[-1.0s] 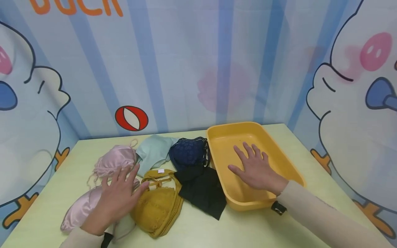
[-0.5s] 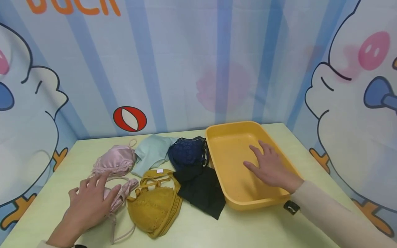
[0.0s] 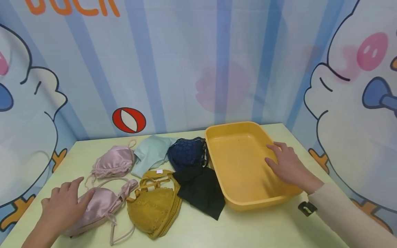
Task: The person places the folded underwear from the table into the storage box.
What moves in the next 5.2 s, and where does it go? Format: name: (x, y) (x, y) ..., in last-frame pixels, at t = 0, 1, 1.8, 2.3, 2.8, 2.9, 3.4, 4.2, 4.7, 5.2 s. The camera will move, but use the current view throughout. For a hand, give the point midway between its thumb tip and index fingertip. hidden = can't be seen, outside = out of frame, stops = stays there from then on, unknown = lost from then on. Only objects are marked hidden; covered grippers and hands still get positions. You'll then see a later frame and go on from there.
pink satin bra: (96, 209) (96, 209) (96, 207) (95, 206) (94, 200) (93, 198) (89, 187) (95, 151) (118, 129) (181, 120)
right hand: (261, 150) (277, 153) (276, 152) (273, 149) stops

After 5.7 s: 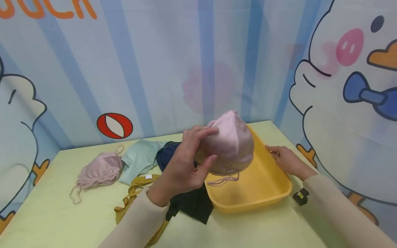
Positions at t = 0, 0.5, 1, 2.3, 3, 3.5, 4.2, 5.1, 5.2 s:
pink satin bra: (228, 144) (242, 179) (245, 187) stops
mustard yellow bra: (133, 202) (133, 202) (133, 202) (133, 202) (133, 202) (133, 202) (133, 202) (136, 221) (134, 219)
left hand: (215, 143) (236, 166) (231, 176) (204, 165) (170, 169) (147, 185) (141, 202) stops

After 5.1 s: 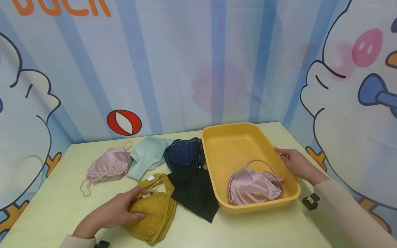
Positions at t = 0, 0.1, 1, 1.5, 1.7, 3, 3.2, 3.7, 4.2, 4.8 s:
mustard yellow bra: (151, 213) (150, 211) (132, 180) (143, 160) (157, 158) (264, 177) (264, 177) (263, 183) (255, 183) (255, 183)
left hand: (150, 199) (149, 197) (132, 176) (138, 164) (147, 161) (249, 171) (251, 168) (251, 174) (244, 166) (209, 161)

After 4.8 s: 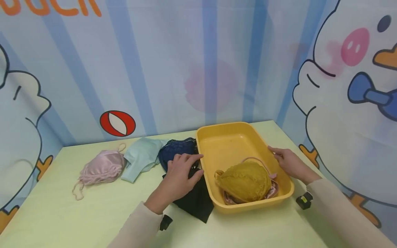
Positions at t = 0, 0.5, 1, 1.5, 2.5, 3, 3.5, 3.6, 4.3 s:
black underwear: (195, 200) (195, 200) (195, 200) (195, 189) (179, 171) (187, 162) (209, 163) (221, 163) (251, 177)
left hand: (203, 161) (181, 173) (183, 180) (190, 178) (172, 162) (176, 156) (195, 158) (206, 159) (238, 162)

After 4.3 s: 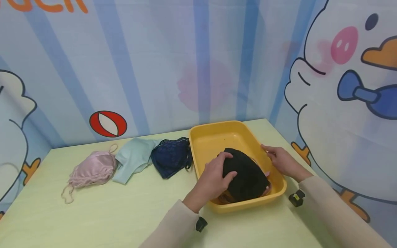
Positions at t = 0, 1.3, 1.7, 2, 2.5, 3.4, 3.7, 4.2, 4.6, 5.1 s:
pink lace-trimmed bra: (94, 169) (94, 169) (94, 169) (94, 169) (94, 169) (96, 167) (97, 165) (89, 162) (85, 149) (83, 128)
left hand: (231, 161) (175, 158) (149, 158) (127, 154) (97, 154) (94, 161) (94, 160) (89, 153) (82, 144) (77, 127)

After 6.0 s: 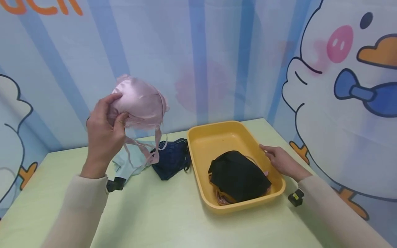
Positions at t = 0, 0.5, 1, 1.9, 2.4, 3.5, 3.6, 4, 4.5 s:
pink lace-trimmed bra: (139, 103) (183, 104) (207, 104) (214, 150) stops
left hand: (130, 106) (173, 104) (198, 106) (209, 143) (205, 142) (146, 142) (141, 143) (127, 150) (125, 151)

